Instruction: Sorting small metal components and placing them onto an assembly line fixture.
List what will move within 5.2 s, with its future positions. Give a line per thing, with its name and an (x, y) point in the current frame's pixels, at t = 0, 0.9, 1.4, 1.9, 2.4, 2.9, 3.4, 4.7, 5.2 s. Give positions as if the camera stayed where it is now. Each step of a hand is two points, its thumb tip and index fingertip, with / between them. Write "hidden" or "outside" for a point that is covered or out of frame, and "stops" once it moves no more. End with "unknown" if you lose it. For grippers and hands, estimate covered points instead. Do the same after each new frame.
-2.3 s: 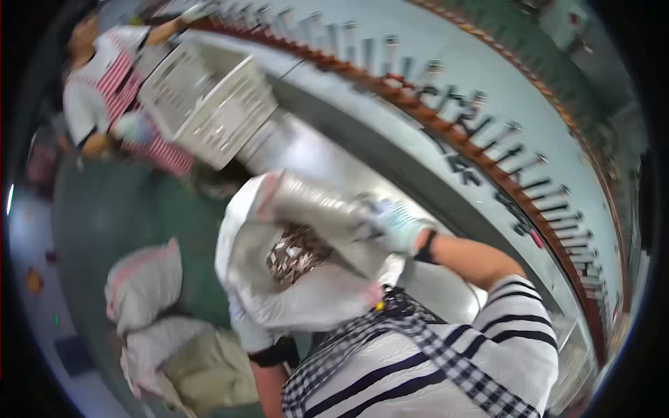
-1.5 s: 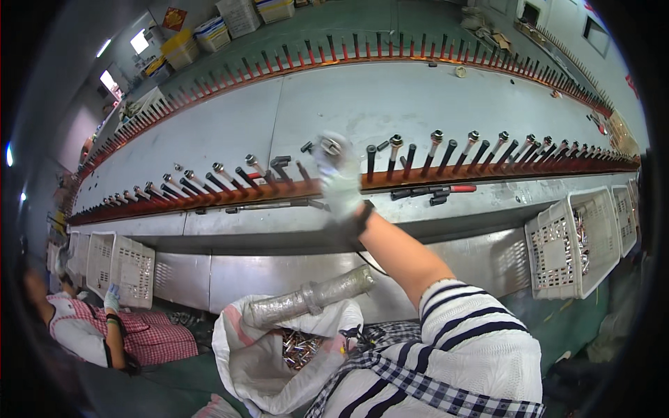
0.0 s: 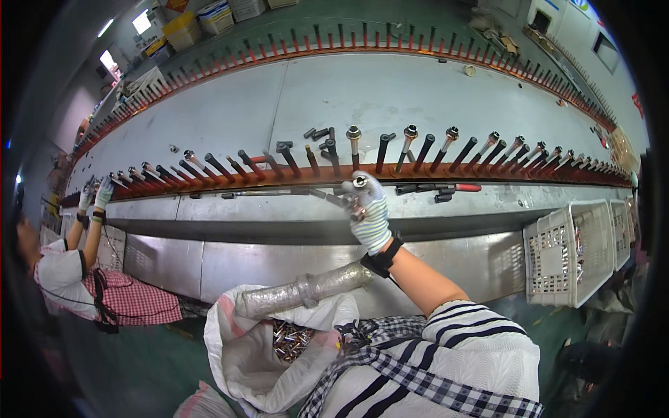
white woven sack with pink stripe: hidden (275, 351) (296, 338) stops
bunch of shiny metal tubes: (356, 196) (227, 136) hidden hidden hidden hidden hidden hidden hidden
shiny flanged metal tube: hidden (367, 277) (367, 277) (372, 263) hidden hidden hidden hidden hidden
shiny flanged metal tube: hidden hidden (306, 238) (306, 238) (292, 252) hidden hidden hidden hidden
bunch of shiny metal tubes: hidden hidden hidden hidden (215, 159) (245, 166) (274, 187) (263, 168) (301, 178)
bunch of shiny metal tubes: hidden hidden hidden hidden hidden hidden (343, 230) (407, 175) (409, 173)
right hand: (354, 182)/(353, 173) (221, 146)/(218, 133) (329, 312)/(316, 305) (379, 266)/(380, 261) (301, 260)/(300, 258) (293, 274)/(287, 273) (329, 244)/(324, 228) (376, 174)/(389, 155) (387, 167)/(389, 144)

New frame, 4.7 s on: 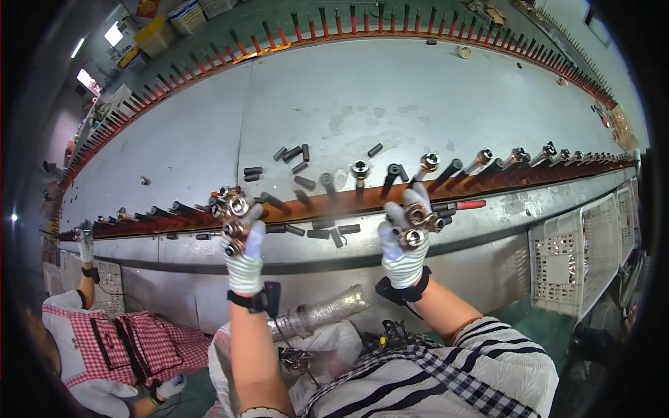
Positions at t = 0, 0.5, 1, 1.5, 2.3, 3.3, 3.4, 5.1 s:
white woven sack with pink stripe: (298, 361) (298, 361) (298, 361) (298, 361) (298, 361) (278, 355) (279, 349) (292, 371)
bunch of shiny metal tubes: (232, 217) (280, 233) (199, 268) hidden hidden hidden hidden hidden
bunch of shiny metal tubes: (417, 225) (424, 237) (376, 260) hidden hidden hidden hidden hidden
bunch of shiny metal tubes: hidden hidden hidden hidden hidden (371, 196) (383, 194) (506, 196)
left hand: (260, 225)/(251, 207) (288, 230)/(279, 209) (238, 275)/(225, 251) (324, 399)/(308, 391) outside (314, 404)/(283, 388) (326, 393)/(296, 375) (333, 409)/(327, 398)
right hand: (376, 224)/(392, 196) (392, 221)/(397, 198) (355, 283)/(345, 253) (322, 379)/(299, 359) (415, 332)/(403, 305) (333, 177)/(342, 157) (352, 179)/(368, 156) (494, 187)/(503, 171)

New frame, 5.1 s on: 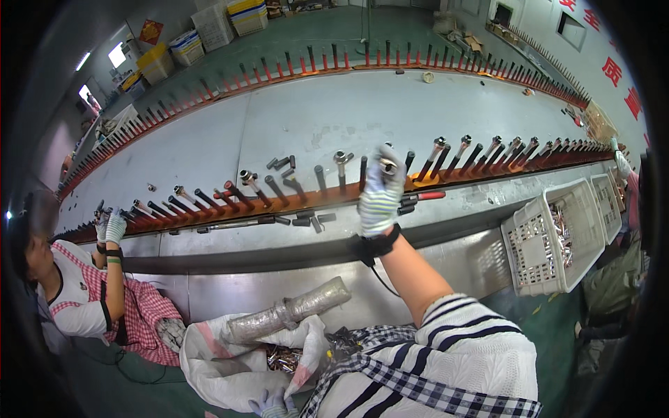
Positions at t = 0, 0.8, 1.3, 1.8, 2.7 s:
bunch of shiny metal tubes: (388, 167) (354, 168) (386, 183) (271, 249) hidden
left hand: (285, 405)/(279, 391) (289, 393)/(284, 384) (297, 398)/(287, 390) (302, 404)/(293, 396) (304, 392)/(291, 385)
right hand: (371, 161)/(378, 147) (355, 162)/(355, 154) (366, 176)/(385, 151) (261, 271)/(250, 250) (348, 160)/(354, 146)

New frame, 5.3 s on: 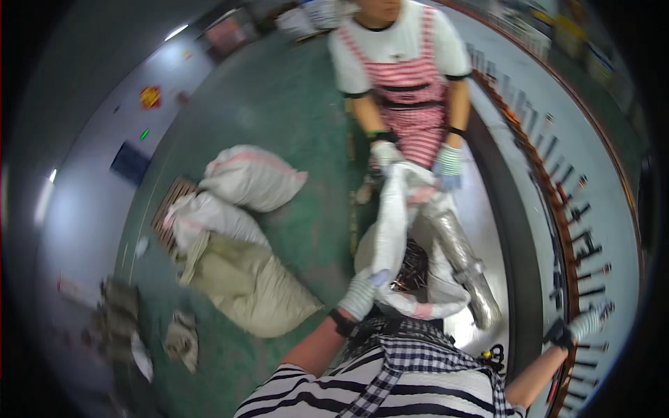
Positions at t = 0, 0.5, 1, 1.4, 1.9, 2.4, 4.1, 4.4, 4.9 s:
white woven sack with pink stripe: (406, 251) (398, 249) (423, 231) (436, 234) (426, 227) (428, 230) (426, 239) (422, 247) (428, 248)
bunch of shiny metal tubes: (606, 309) (497, 218) hidden hidden hidden hidden hidden hidden hidden
bunch of shiny metal tubes: hidden hidden hidden (595, 225) (598, 255) (603, 279) hidden hidden hidden
bunch of shiny metal tubes: hidden hidden hidden hidden hidden hidden hidden (615, 258) (612, 298)
left hand: (386, 271)/(391, 269) (396, 270)/(397, 263) (385, 260)/(386, 254) (398, 245)/(396, 246) (387, 242)/(379, 246) (392, 240)/(387, 245) (380, 264)/(388, 255) (377, 295)/(374, 271) (382, 274)/(381, 273)
right hand: (605, 304)/(611, 301) (490, 224)/(490, 213) (528, 256)/(539, 248) (585, 220)/(594, 218) (598, 248)/(605, 252) (603, 270)/(609, 276) (579, 288)/(592, 295) (611, 255)/(618, 253) (611, 290)/(621, 289)

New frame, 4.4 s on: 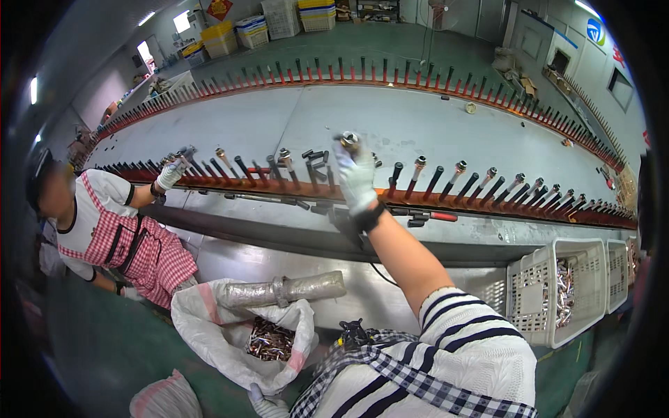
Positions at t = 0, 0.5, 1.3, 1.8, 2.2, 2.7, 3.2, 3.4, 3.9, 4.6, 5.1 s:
white woven sack with pink stripe: (244, 334) (245, 330) (240, 330) (233, 338) (235, 343) (245, 332) (243, 335) (243, 326) (246, 327) (239, 359) (240, 362)
bunch of shiny metal tubes: (348, 142) (385, 158) (454, 175) (359, 164) hidden hidden hidden hidden hidden hidden hidden
bunch of shiny metal tubes: hidden hidden hidden hidden hidden hidden (347, 144) (396, 171) (431, 189) hidden hidden
left hand: (272, 390)/(250, 382) (249, 381)/(252, 379) (250, 382)/(252, 373) (253, 381)/(250, 371) (260, 387)/(260, 378) (258, 382)/(258, 374) (257, 386)/(257, 380) (262, 382)/(261, 377) (259, 383)/(259, 379) (269, 377)/(271, 369) (262, 370)/(262, 363)
right hand: (341, 146)/(346, 136) (376, 157)/(384, 142) (445, 177)/(456, 164) (346, 172)/(345, 156) (305, 343)/(290, 331) (374, 222)/(379, 204) (330, 147)/(336, 136) (390, 168)/(396, 161) (414, 176)/(425, 169) (284, 324)/(263, 311) (281, 309)/(266, 304)

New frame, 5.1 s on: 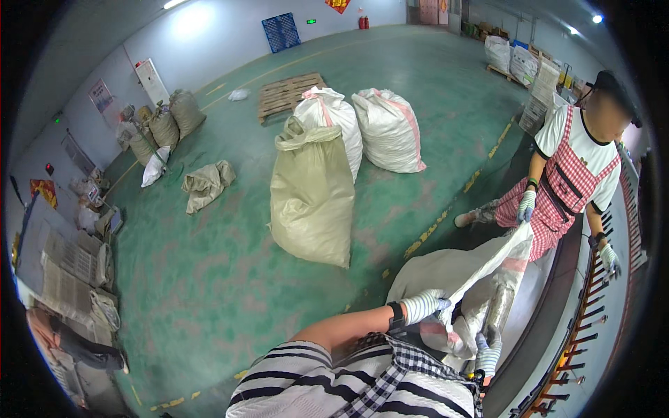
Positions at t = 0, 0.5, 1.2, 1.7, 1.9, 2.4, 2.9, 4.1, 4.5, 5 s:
white woven sack with pink stripe: (465, 287) (470, 292) (494, 300) (492, 294) (489, 296) hidden hidden (510, 268) stops
bunch of shiny metal tubes: hidden hidden (564, 401) (557, 415) hidden (559, 414) (583, 357) hidden hidden hidden
bunch of shiny metal tubes: hidden hidden hidden hidden hidden hidden hidden (602, 333) (585, 366) (574, 386)
left hand: (451, 304)/(452, 304) (457, 308)/(459, 309) (452, 293)/(454, 294) (453, 279)/(445, 283) (460, 290)/(460, 287) (491, 368)/(489, 363) (499, 325)/(494, 321) (485, 258)/(479, 256) (489, 258)/(484, 257) (489, 262)/(488, 261)
right hand: (479, 339)/(488, 327) (482, 359)/(491, 347) (566, 391)/(567, 399) unknown

